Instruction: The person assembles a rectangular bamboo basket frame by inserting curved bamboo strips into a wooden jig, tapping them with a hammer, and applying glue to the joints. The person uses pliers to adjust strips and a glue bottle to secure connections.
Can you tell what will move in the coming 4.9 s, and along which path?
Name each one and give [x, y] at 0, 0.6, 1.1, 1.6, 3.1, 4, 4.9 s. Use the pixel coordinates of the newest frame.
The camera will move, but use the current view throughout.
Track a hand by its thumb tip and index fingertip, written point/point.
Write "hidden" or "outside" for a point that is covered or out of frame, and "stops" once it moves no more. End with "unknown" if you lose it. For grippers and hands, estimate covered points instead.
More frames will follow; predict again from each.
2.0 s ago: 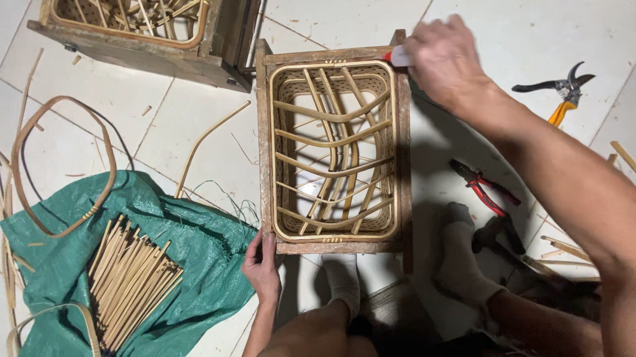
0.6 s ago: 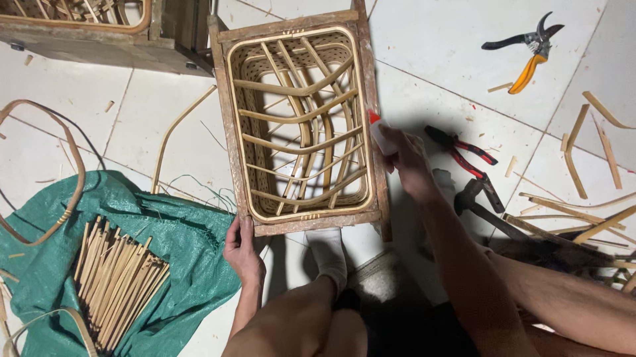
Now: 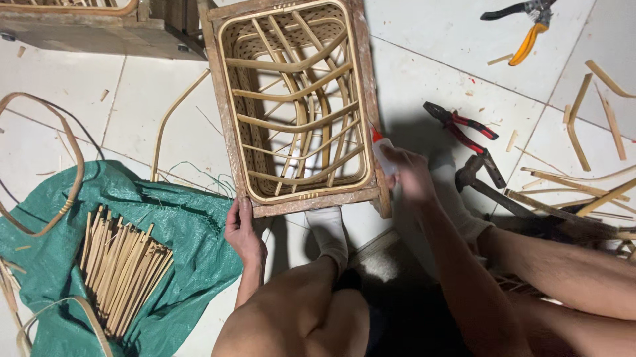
glue bottle with red cap: [384, 154] [379, 168] [385, 205] [393, 234] [366, 204] [316, 208] [320, 175]
left hand: [244, 203]/[240, 196] [245, 204]/[242, 197] [247, 207]/[243, 199] [247, 204]/[244, 196] [267, 198]/[248, 186] [267, 201]/[246, 185] [250, 193]/[253, 185]
right hand: [388, 150]/[380, 164] [382, 164]/[378, 176] [387, 192]/[381, 208] [395, 231]/[393, 227] [383, 212]/[378, 187] [352, 213]/[343, 195] [349, 162]/[340, 141]

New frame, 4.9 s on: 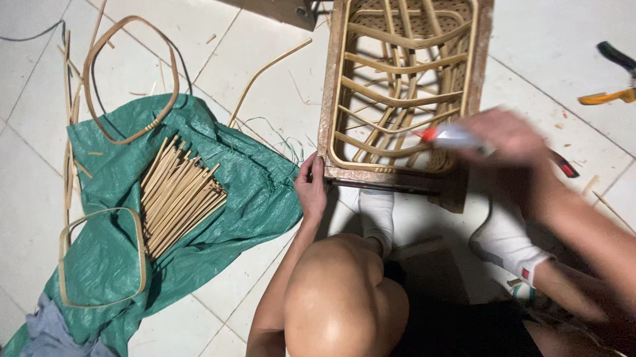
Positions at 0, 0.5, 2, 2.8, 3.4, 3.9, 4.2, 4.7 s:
glue bottle with red cap: [450, 137] [370, 95] [625, 138] outside [631, 141] stops
curved bamboo strip: [258, 73] [258, 73] [258, 73] [258, 73] [258, 73] [258, 73] [265, 66] [241, 70]
left hand: [318, 161]/[319, 156] [308, 156]/[309, 152] [280, 202]/[274, 200] [274, 221]/[267, 219] [258, 177]/[256, 172] [255, 109]/[247, 104] [248, 113]/[242, 105] [247, 140]/[257, 138]
right hand: [454, 144]/[454, 122] [388, 90]/[369, 77] [611, 145]/[601, 132] [633, 152]/outside [551, 181]/[563, 174] [511, 147]/[517, 122] [512, 140]/[516, 120] [531, 135]/[535, 122]

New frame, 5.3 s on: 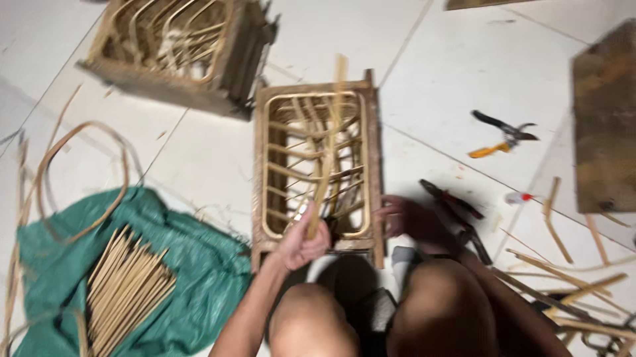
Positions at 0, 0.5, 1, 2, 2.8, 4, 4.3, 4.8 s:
wooden jig with pale-rimmed bamboo basket: [316, 167] [316, 167] [316, 167] [293, 180] [304, 164] [313, 174] [319, 154] [328, 160]
wooden jig with brown-rimmed bamboo basket: [174, 48] [174, 48] [174, 48] [115, 49] [115, 9] [130, 55] stops
curved bamboo strip: [333, 144] [428, 189] [422, 111] [312, 25] stops
left hand: [311, 205]/[315, 244] [339, 265]/[344, 270] [263, 250]/[276, 253] [204, 96]/[186, 99] [226, 58]/[208, 68] [263, 243]/[250, 233] [258, 197]/[248, 195] [246, 220]/[264, 219]
right hand: [395, 219]/[382, 202] [392, 211]/[386, 216] [435, 146]/[425, 146] [338, 169]/[349, 141] [349, 178]/[368, 152] [371, 117]/[387, 122] [395, 125]/[413, 133] [407, 177]/[426, 180]

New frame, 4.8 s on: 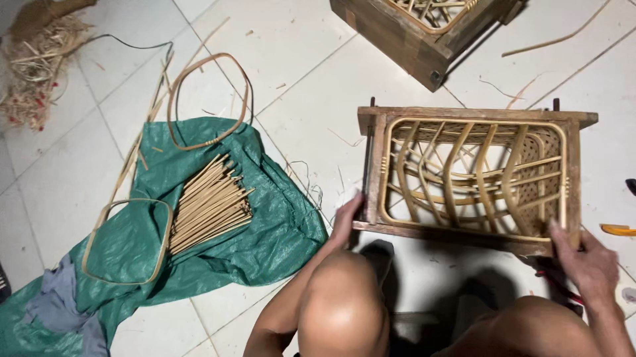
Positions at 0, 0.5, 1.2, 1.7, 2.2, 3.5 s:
wooden jig with pale-rimmed bamboo basket: [473, 177] [339, 128] [293, 82] [297, 58] [293, 73] [283, 97]
left hand: [357, 196]/[367, 200] [224, 125]/[232, 135] [293, 146]/[262, 147] [286, 130]/[282, 124] [291, 128]/[283, 138] [295, 176]/[281, 164]
right hand: [552, 233]/[567, 243] [374, 210]/[374, 196] [395, 205]/[388, 188] [472, 294]/[473, 280] [474, 302]/[478, 291] [540, 267]/[540, 251]

